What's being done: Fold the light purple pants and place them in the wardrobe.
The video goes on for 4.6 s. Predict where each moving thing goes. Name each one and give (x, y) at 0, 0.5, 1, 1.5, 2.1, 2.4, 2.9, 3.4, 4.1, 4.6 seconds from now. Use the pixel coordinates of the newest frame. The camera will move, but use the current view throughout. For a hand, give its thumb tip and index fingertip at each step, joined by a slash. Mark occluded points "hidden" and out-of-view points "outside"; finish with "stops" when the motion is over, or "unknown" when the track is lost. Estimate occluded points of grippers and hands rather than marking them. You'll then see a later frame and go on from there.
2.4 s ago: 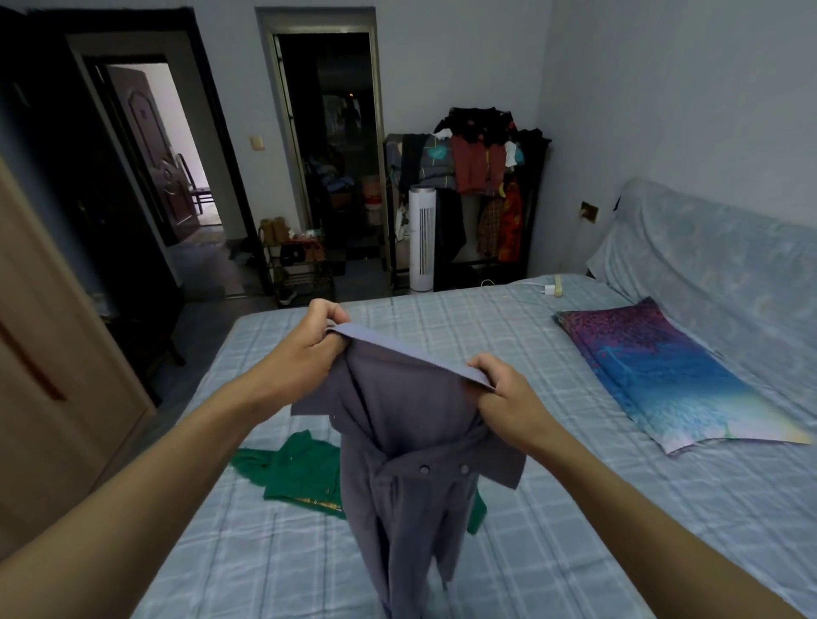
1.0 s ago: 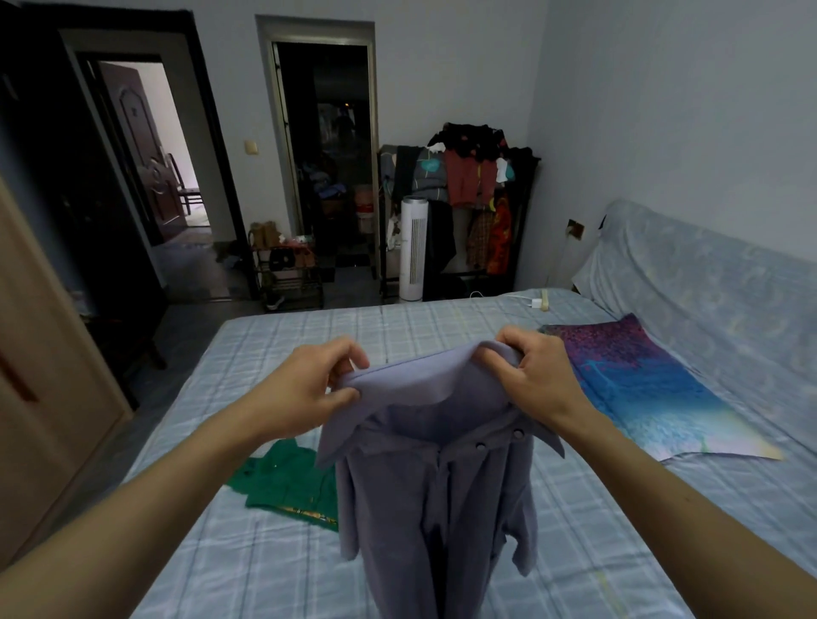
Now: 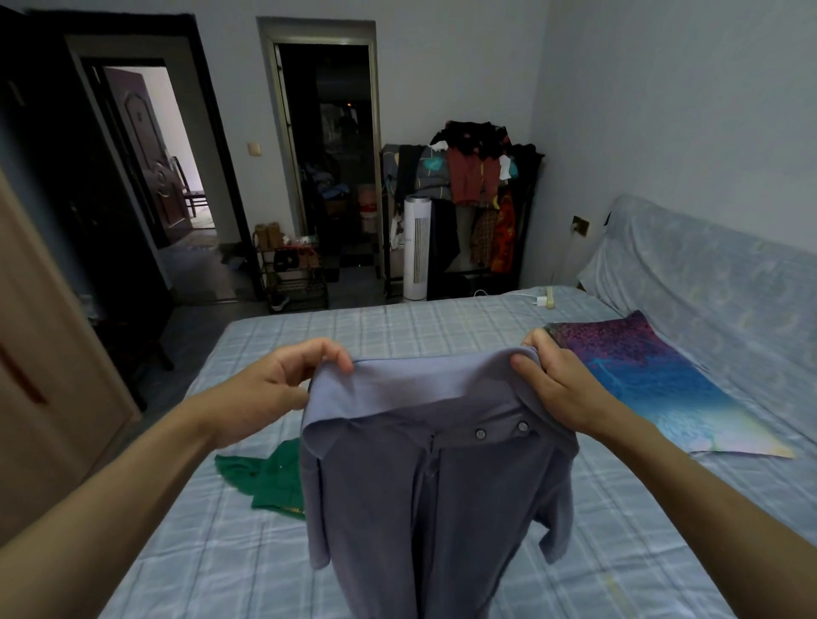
light purple garment: (431, 485) (419, 481) (417, 477) (406, 474) (390, 460) (387, 463) (400, 453) (384, 453) (397, 442) (374, 455)
left hand: (321, 412)/(353, 370) (321, 346)/(329, 344) (323, 351)/(331, 356) (330, 356)/(310, 384) (397, 359)/(389, 361) (375, 367)/(390, 352) (381, 347)/(379, 331) (370, 330)/(367, 318) (311, 322)/(299, 315) (297, 336)/(284, 330)
right hand: (513, 353)/(522, 364) (553, 390)/(506, 347) (504, 371)/(508, 387) (474, 351)/(498, 369) (396, 338)/(389, 352) (401, 343)/(391, 338) (408, 333)/(389, 315) (424, 451)/(416, 429) (446, 446)/(463, 436) (489, 429)/(488, 437)

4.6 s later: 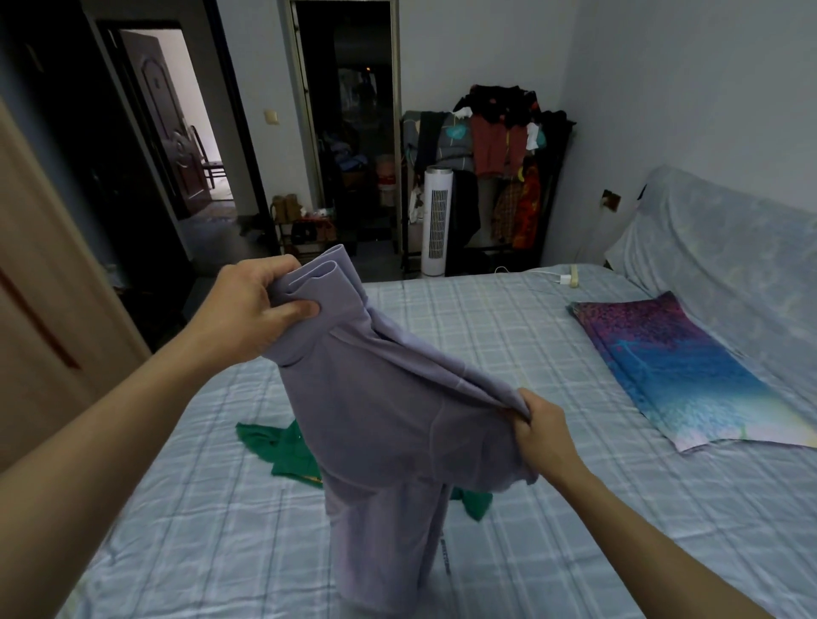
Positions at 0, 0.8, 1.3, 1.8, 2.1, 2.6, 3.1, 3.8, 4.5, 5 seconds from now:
light purple garment: (396, 434) (395, 390) (422, 296) (413, 561) outside outside outside outside outside outside
left hand: (318, 310)/(303, 303) (322, 299)/(313, 298) (327, 233)/(317, 233) (306, 526)/(293, 521) outside outside outside outside outside outside
right hand: (514, 411)/(513, 419) (486, 372)/(477, 373) (533, 278)/(523, 271) (556, 547)/(535, 528) outside outside outside outside outside outside

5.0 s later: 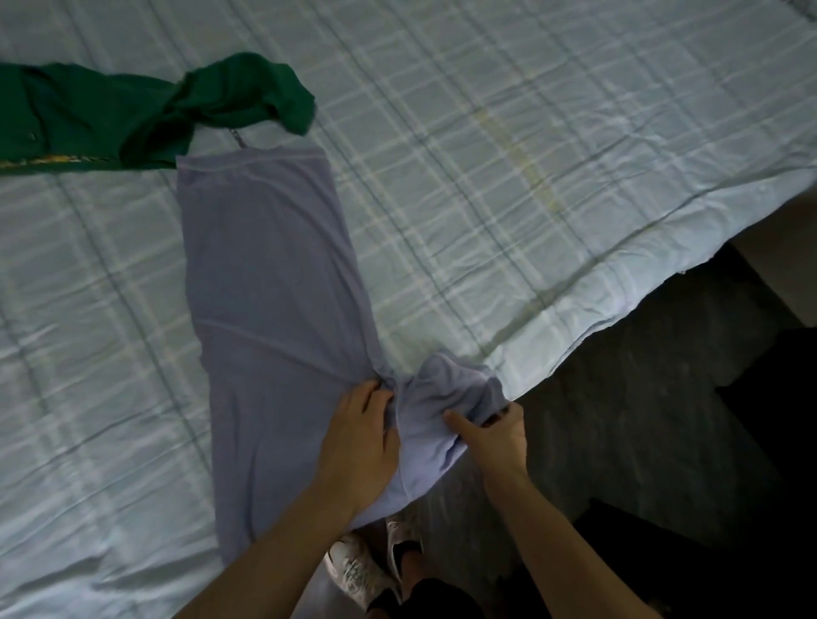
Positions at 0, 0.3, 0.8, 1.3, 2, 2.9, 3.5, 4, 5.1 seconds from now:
light purple garment: (294, 351) (297, 353) (287, 374) (270, 368) (279, 360) (275, 362) (278, 378) (275, 382) (269, 422)
left hand: (394, 418)/(392, 389) (389, 422)/(389, 391) (379, 456)/(386, 419) (319, 444)/(298, 416) (334, 424)/(366, 392) (353, 458)/(385, 430) (322, 514)/(333, 472) (307, 575)/(317, 499) (279, 599)/(297, 585)
right hand: (446, 414)/(492, 401) (452, 403)/(488, 397) (460, 407)/(465, 416) (312, 513)/(330, 444) (358, 488)/(349, 460) (355, 510)/(350, 496) (382, 515)/(384, 509) (372, 531)/(370, 516) (389, 550)/(387, 542)

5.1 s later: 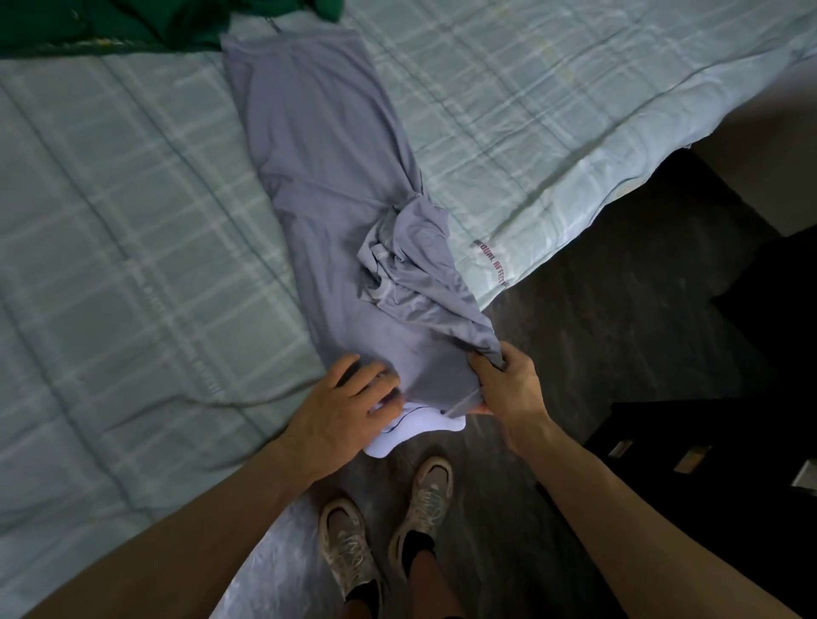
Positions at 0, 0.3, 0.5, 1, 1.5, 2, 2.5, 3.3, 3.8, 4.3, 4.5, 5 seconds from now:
light purple garment: (355, 236) (353, 236) (352, 236) (344, 205) (336, 194) (342, 179) (360, 159) (316, 52) (317, 95) (326, 134) (327, 133) (321, 111)
left hand: (383, 391)/(394, 391) (369, 408)/(375, 406) (378, 393)/(380, 401) (368, 339)/(374, 344) (389, 380)/(388, 346) (370, 308)/(352, 311) (371, 223)/(356, 235) outside outside (302, 88)/(286, 60) (302, 95)/(283, 60) (348, 220)/(326, 169)
right hand: (476, 354)/(471, 351) (487, 359)/(491, 334) (481, 373)/(469, 332) (363, 425)/(393, 349) (394, 363)/(383, 355) (424, 360)/(454, 277) (399, 360)/(400, 297) (378, 56)/(370, 43) (329, 33)/(325, 23) (321, 91)/(322, 52) (326, 95)/(323, 47) (367, 192)/(355, 148)

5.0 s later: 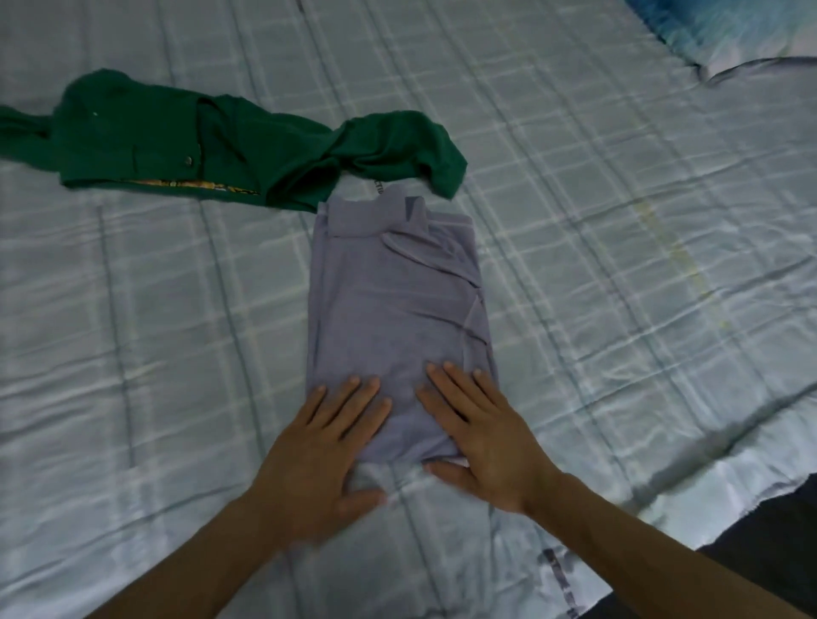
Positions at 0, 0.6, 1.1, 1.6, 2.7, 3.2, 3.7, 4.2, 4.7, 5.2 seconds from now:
light purple garment: (398, 332) (405, 372) (412, 345) (396, 308) (397, 308) (279, 245) hidden hidden hidden hidden
left hand: (390, 490)/(384, 401) (352, 486)/(366, 479) (344, 325)/(342, 321) (383, 321)/(378, 282) (359, 358)/(371, 325) (135, 357)/(190, 260) unknown
right hand: (423, 456)/(425, 384) (481, 461)/(458, 448) (473, 321)/(476, 319) (401, 297)/(405, 267) (439, 330)/(424, 305) (420, 280)/(352, 213) unknown

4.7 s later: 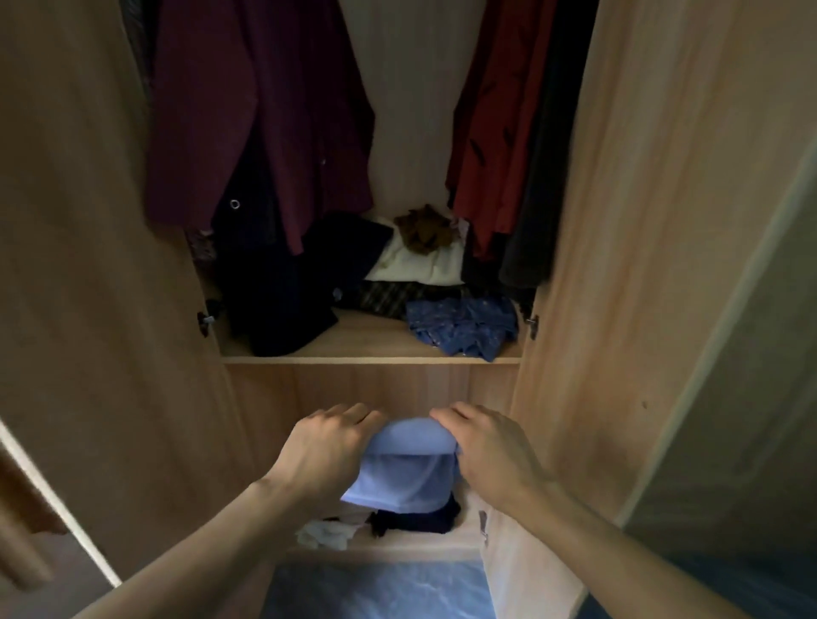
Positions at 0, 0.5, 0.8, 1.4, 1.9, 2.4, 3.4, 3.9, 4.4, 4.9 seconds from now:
light purple garment: (406, 463) (383, 404) (359, 410) (350, 457) (344, 490) (346, 460) (344, 491) (345, 479) stops
left hand: (345, 462)/(375, 438) (339, 398)/(361, 382) (327, 404)/(349, 385) (330, 462)/(340, 446) (327, 481)/(335, 472) (333, 458)/(336, 449) (344, 491)/(339, 473) (338, 475)/(326, 458) (320, 410)/(312, 403) (327, 415)/(316, 405)
right hand: (466, 446)/(433, 415) (423, 386)/(399, 369) (393, 399)/(375, 385) (372, 451)/(362, 438) (362, 486)/(353, 472) (361, 460)/(354, 447) (345, 489)/(348, 471) (341, 473)/(348, 454) (330, 408)/(343, 393) (361, 411)/(373, 389)

